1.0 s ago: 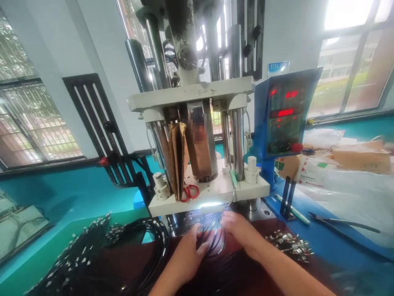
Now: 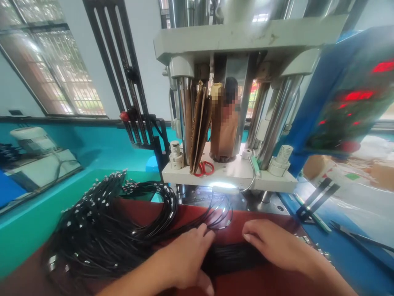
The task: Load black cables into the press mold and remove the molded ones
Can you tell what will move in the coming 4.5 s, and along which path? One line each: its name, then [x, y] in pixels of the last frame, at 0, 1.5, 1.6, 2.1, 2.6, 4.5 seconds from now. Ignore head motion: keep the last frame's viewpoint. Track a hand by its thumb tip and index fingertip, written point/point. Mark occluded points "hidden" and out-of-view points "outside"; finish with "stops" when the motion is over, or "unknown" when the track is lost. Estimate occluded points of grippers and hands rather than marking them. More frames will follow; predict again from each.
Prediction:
bunch of black cables with metal plugs: hidden [220, 237] [220, 239] [220, 233] [220, 240] [256, 256]
left hand: outside/[216, 240] [211, 250]/[215, 244] [211, 251]/[214, 245] [209, 253]/[210, 245] [204, 246]/[208, 248] outside
right hand: [248, 234]/[251, 246] [234, 238]/[234, 244] [235, 242]/[233, 244] [240, 234]/[233, 240] [239, 240]/[230, 242] [271, 235]/[241, 221]

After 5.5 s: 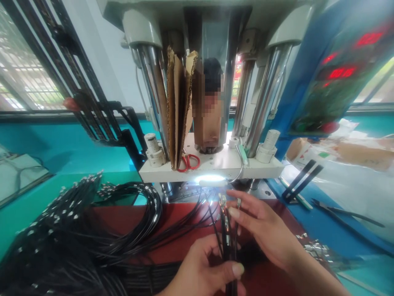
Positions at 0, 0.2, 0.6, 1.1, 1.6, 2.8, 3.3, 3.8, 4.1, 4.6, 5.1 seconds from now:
bunch of black cables with metal plugs: [229, 243] [232, 245] [230, 241] [226, 238] [225, 237] [224, 237] [224, 235] [232, 239] [234, 241] [234, 242] [237, 241]
left hand: [245, 269]/[241, 258] [245, 268]/[246, 257] [239, 255]/[237, 247] [232, 245]/[232, 233] [228, 240]/[228, 235] [225, 233]/[225, 216] [226, 238]/[226, 216] [243, 270]/[227, 259] [235, 249]/[237, 256] [234, 245]/[229, 250] [233, 247]/[231, 249]
right hand: [232, 211]/[228, 192] [229, 220]/[227, 194] [230, 213]/[227, 196] [228, 216]/[225, 214] [234, 215]/[235, 220] [224, 217]/[225, 219] [227, 211]/[224, 211] [224, 220]/[227, 223] [229, 217]/[230, 220] [224, 217]/[220, 212] [227, 210]/[226, 211]

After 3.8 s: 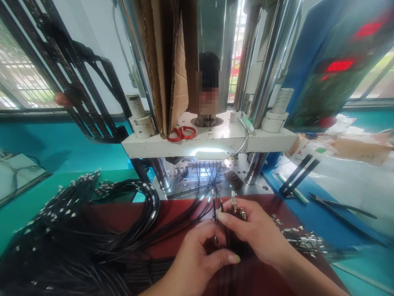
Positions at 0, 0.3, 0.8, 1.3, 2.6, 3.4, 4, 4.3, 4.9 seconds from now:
bunch of black cables with metal plugs: [229, 234] [231, 235] [230, 236] [234, 235] [234, 237] [233, 237] [233, 237] [234, 237] [236, 238]
left hand: [240, 263]/[224, 253] [232, 243]/[234, 250] [231, 239]/[226, 244] [230, 241]/[228, 243] [224, 236]/[220, 231] [226, 248]/[221, 233] [225, 244]/[219, 229] [223, 238]/[217, 231] [211, 223]/[215, 225]
right hand: [221, 215]/[224, 218] [225, 211]/[227, 215] [221, 212]/[217, 207] [224, 205]/[223, 206] [227, 202]/[226, 210] [226, 204]/[225, 210] stops

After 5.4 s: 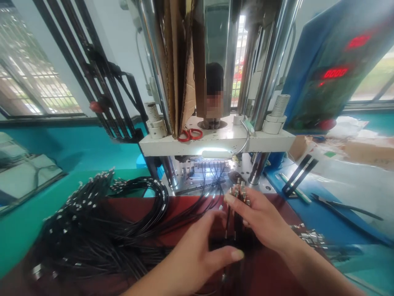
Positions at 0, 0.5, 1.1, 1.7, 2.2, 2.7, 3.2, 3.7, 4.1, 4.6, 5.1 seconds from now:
bunch of black cables with metal plugs: [235, 229] [234, 221] [238, 223] [236, 225] [236, 224] [233, 227] [230, 225] [228, 226] [227, 225] [219, 227] [225, 221]
long metal plug holder bar: [194, 188] [194, 188] [194, 188] [194, 188] [194, 188] [194, 188] [194, 188] [204, 186] [211, 185] [253, 193] [241, 189]
left hand: [242, 255]/[240, 230] [237, 226]/[241, 233] [233, 230]/[233, 243] [240, 258]/[231, 252] outside/[240, 269] [247, 235]/[246, 238] [237, 217]/[238, 214] [233, 219]/[232, 215] [232, 219]/[230, 214] [231, 217]/[227, 213] [238, 209]/[234, 207]
right hand: [229, 196]/[231, 204] [227, 191]/[228, 201] [226, 192]/[229, 195] [224, 190]/[226, 192] [226, 183]/[228, 188] [222, 195]/[222, 193] [225, 186]/[219, 190] unknown

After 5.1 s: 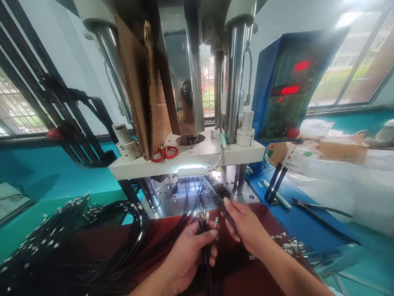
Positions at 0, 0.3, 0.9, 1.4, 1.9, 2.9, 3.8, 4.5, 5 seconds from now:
long metal plug holder bar: [222, 206] [212, 201] [200, 206] [197, 205] [204, 204] [197, 208] [200, 207] [196, 210] [196, 210]
left hand: [218, 229]/[216, 227] [221, 224]/[220, 234] [221, 232]/[222, 237] [221, 233]/[220, 240] [212, 223]/[214, 228] [216, 226]/[211, 235] [207, 218]/[207, 219] [212, 223]/[209, 233] [212, 224]/[210, 235]
right hand: [225, 199]/[223, 216] [223, 204]/[220, 219] [218, 208]/[214, 218] [218, 212]/[211, 215] [222, 206]/[217, 213] [217, 213]/[211, 218] [219, 210]/[214, 217] [216, 213]/[211, 217] [216, 215]/[209, 216]

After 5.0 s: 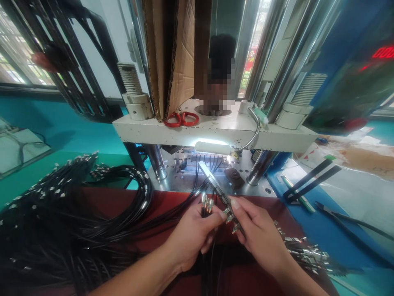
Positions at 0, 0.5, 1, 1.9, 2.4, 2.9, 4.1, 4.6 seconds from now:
bunch of black cables with metal plugs: [208, 234] [210, 234] [211, 233] [209, 235] [207, 235] [209, 238] [210, 240] [208, 243]
left hand: [226, 212]/[221, 223] [220, 210]/[223, 202] [220, 205]/[220, 204] [222, 210]/[216, 218] [221, 209]/[216, 218] [221, 207]/[219, 215] [216, 200]/[212, 211] [218, 205]/[212, 213]
right hand: [232, 203]/[221, 202] [240, 198]/[229, 203] [237, 199]/[228, 209] [233, 203]/[222, 204] [233, 205]/[222, 202] [234, 204]/[222, 205] [235, 204]/[223, 206] [231, 205]/[220, 207]

